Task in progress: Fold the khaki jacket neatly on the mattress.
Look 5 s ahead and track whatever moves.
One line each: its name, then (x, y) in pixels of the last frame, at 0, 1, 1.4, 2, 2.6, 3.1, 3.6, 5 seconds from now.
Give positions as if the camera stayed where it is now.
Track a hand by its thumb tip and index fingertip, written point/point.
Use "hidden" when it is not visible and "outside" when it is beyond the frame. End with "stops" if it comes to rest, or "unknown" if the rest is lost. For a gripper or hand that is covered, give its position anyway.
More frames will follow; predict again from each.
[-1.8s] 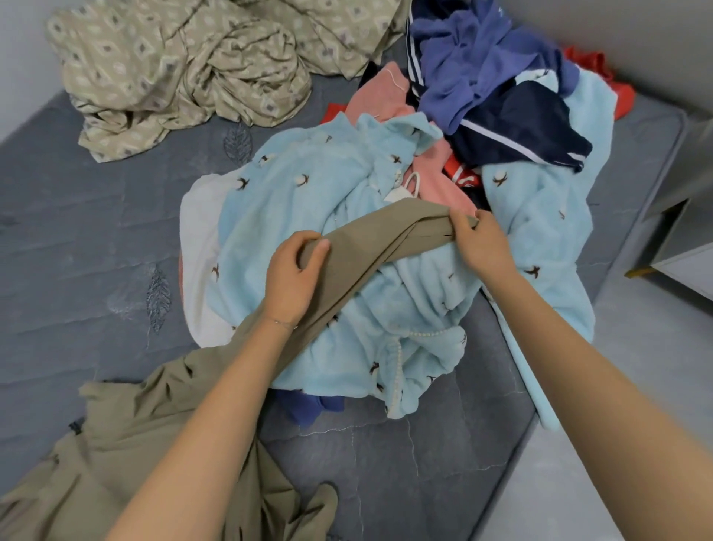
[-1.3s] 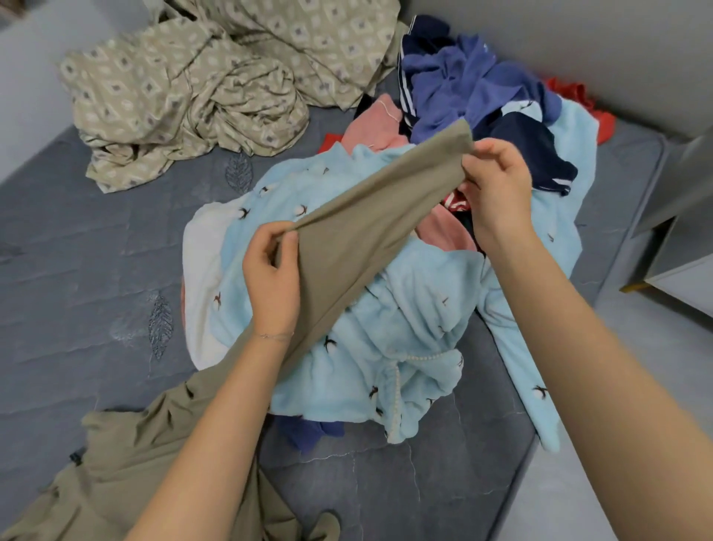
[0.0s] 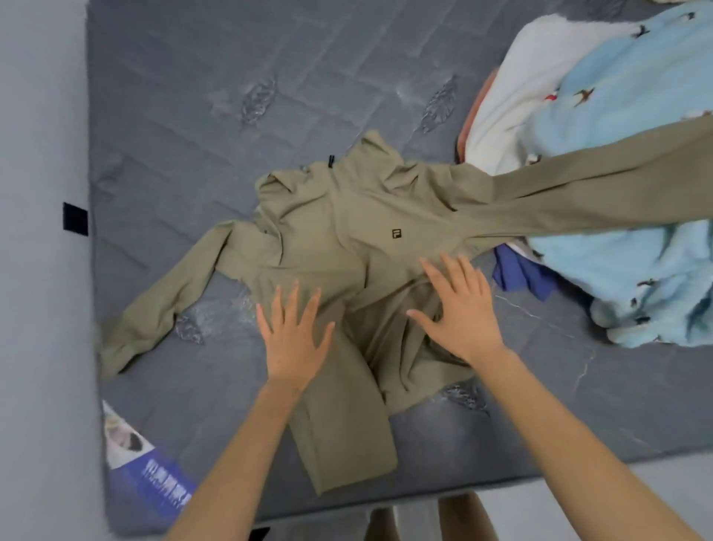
khaki hooded jacket: (362, 284) (363, 313) (367, 320) (357, 336) (363, 327) (364, 324) (368, 321) (330, 300)
left hand: (331, 324)/(316, 293) (292, 449)/(299, 453) (290, 463)/(269, 474) (210, 472)/(213, 481) (261, 483)/(254, 471) (286, 479)/(279, 488) (294, 471)/(296, 480) (230, 272)/(200, 244)
right hand: (408, 309)/(424, 260) (468, 401)/(458, 407) (476, 416)/(503, 406) (525, 378)/(517, 376) (446, 444)/(456, 407) (483, 434)/(490, 436) (558, 419)/(563, 420) (316, 230)/(335, 187)

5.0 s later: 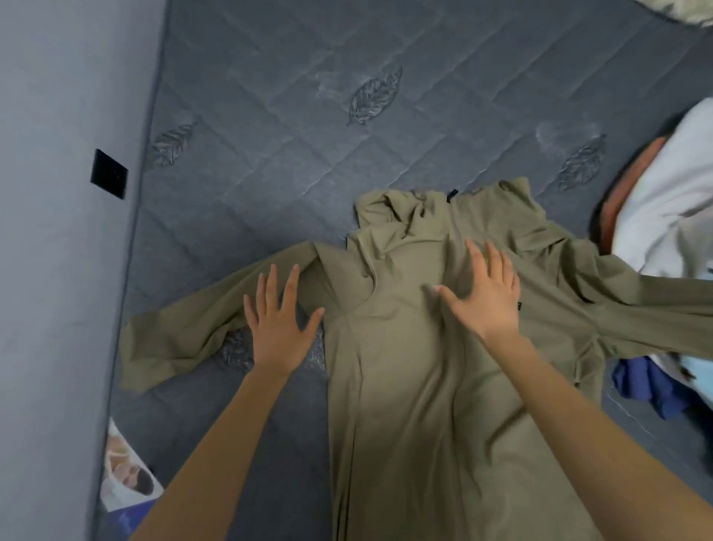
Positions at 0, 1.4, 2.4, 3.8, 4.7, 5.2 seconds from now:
khaki hooded jacket: (440, 374) (417, 384) (390, 380) (478, 374) (469, 380) (467, 357)
left hand: (321, 307)/(292, 265) (144, 346)/(126, 332) (21, 328)/(15, 324) (375, 283)/(375, 260) (315, 293)/(321, 302) (317, 305)/(320, 308)
right hand: (438, 283)/(473, 238) (312, 265)/(316, 266) (281, 279)/(283, 257) (576, 273)/(593, 292) (427, 290)/(436, 261) (331, 270)/(336, 249)

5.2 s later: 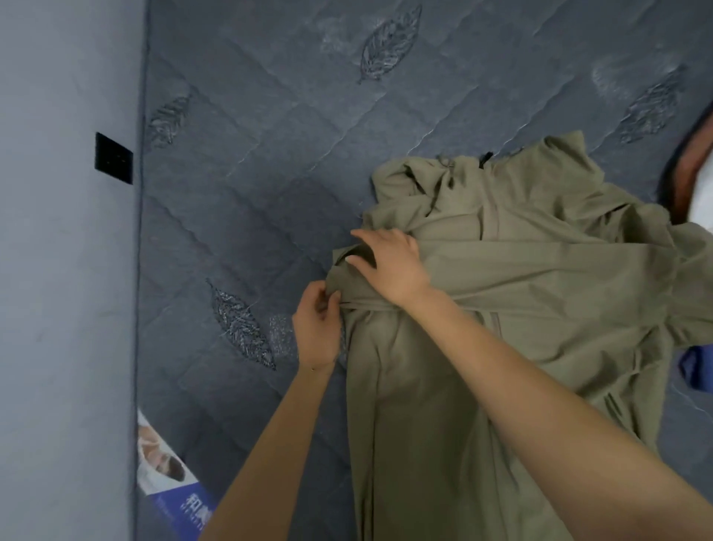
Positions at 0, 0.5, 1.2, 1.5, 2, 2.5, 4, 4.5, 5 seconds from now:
khaki hooded jacket: (507, 351) (491, 349) (504, 379) (585, 388) (585, 388) (667, 386) (488, 355) (520, 378) (468, 356)
left hand: (335, 293)/(338, 296) (321, 311)/(322, 314) (451, 311)/(447, 277) (574, 316)/(558, 268) outside outside (685, 336)/(692, 308) (608, 277)/(603, 268) (367, 255)/(354, 250)
right hand: (348, 255)/(352, 230) (351, 199)/(365, 220) (521, 306)/(539, 269) (655, 312)/(697, 261) outside outside outside (708, 280)/outside (588, 281)/(596, 242)

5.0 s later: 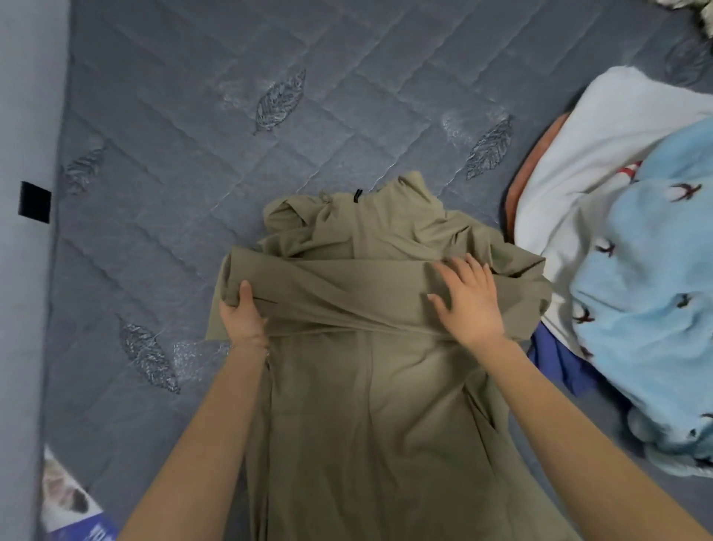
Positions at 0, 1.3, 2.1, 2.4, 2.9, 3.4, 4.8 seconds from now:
khaki hooded jacket: (373, 368) (380, 363) (375, 368) (376, 358) (374, 342) (374, 359) (381, 348)
left hand: (245, 282)/(240, 279) (297, 241)/(298, 253) (308, 230)/(289, 223) (285, 204)/(293, 211) (324, 141)/(335, 131) (336, 238)/(330, 228) (383, 156)/(382, 165)
right hand: (431, 293)/(437, 261) (404, 260)/(419, 268) (433, 204)/(431, 227) (430, 194)/(420, 199) (455, 133)/(448, 161) (423, 246)/(440, 237) (438, 159)/(431, 151)

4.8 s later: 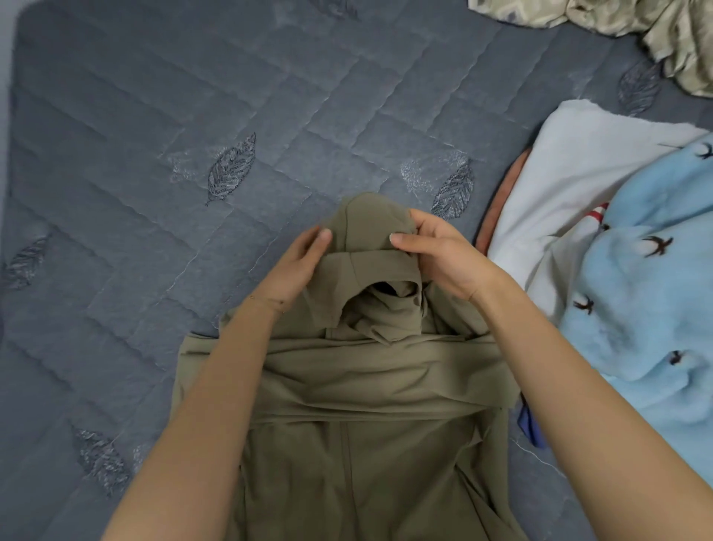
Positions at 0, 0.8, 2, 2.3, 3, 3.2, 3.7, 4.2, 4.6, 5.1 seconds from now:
khaki hooded jacket: (362, 424) (352, 449) (362, 498) (370, 509) (368, 518) (369, 511) (357, 531) (331, 437) (343, 393) (352, 369)
left hand: (332, 234)/(337, 235) (299, 319)/(297, 296) (358, 477)/(346, 423) outside/(329, 539) outside outside outside (175, 396)/(184, 388) (243, 350)/(221, 325) (348, 345)/(329, 301)
right hand: (387, 241)/(380, 230) (400, 315)/(403, 308) (390, 496)/(407, 436) outside/(468, 512) outside outside outside (473, 357)/(463, 347) (448, 315)/(457, 293) (437, 347)/(465, 305)

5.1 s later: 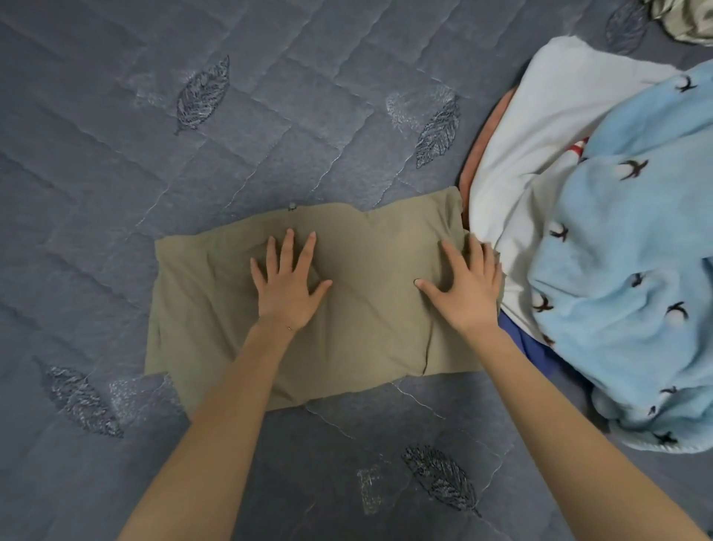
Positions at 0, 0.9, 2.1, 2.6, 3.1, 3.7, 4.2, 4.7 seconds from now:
khaki hooded jacket: (334, 301) (303, 309) (214, 326) (223, 321) (234, 335) (279, 363) (277, 387) outside
left hand: (330, 278)/(310, 234) (366, 317)/(355, 286) (168, 346)/(109, 330) (241, 354)/(211, 317) (185, 387)/(182, 385) (198, 363)/(168, 368) (224, 405)/(193, 383) outside
right hand: (418, 278)/(446, 239) (400, 297)/(417, 271) (232, 334)/(235, 284) (227, 303)/(240, 266) (252, 295)/(268, 249) (318, 368)/(336, 327) (301, 378)/(310, 352) (223, 522)/(229, 477)

